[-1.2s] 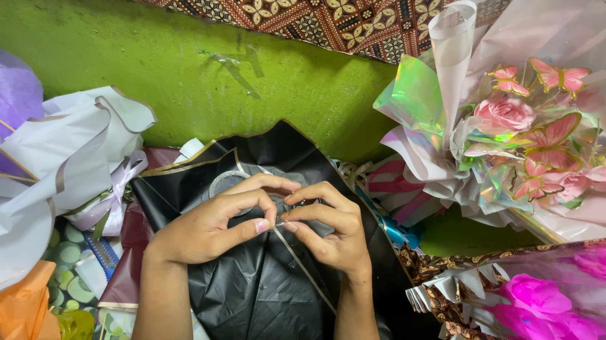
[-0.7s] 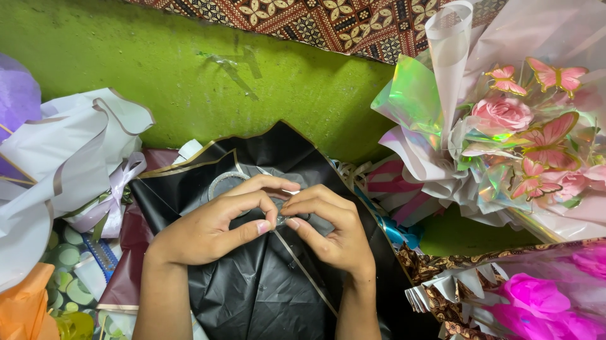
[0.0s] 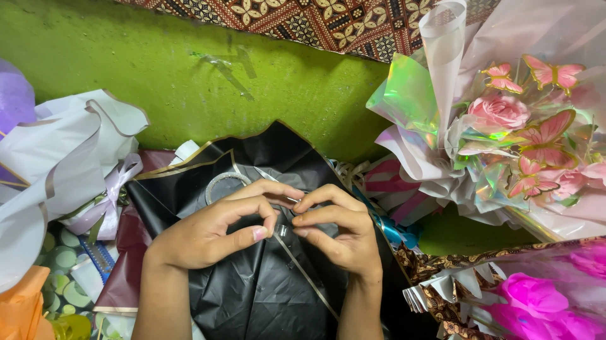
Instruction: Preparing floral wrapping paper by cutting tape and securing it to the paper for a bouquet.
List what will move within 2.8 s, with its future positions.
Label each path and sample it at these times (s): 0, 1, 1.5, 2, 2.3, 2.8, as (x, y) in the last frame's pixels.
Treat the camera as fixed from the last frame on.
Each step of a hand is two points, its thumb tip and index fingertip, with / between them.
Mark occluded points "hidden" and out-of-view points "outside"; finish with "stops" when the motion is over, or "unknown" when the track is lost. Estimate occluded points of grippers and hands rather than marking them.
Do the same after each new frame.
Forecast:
small piece of clear tape: (285, 228) (293, 197) (300, 204) (311, 206) (302, 202) (307, 199)
left hand: (265, 229)/(267, 243) (273, 227)/(274, 232) (267, 208)/(268, 210) (280, 210)/(281, 210) (305, 223)/(296, 177) (291, 192)/(297, 178)
right hand: (295, 229)/(295, 224) (297, 203)/(299, 204) (320, 203)/(319, 208) (337, 189)/(337, 193) (322, 198)/(324, 203) (328, 193)/(325, 195)

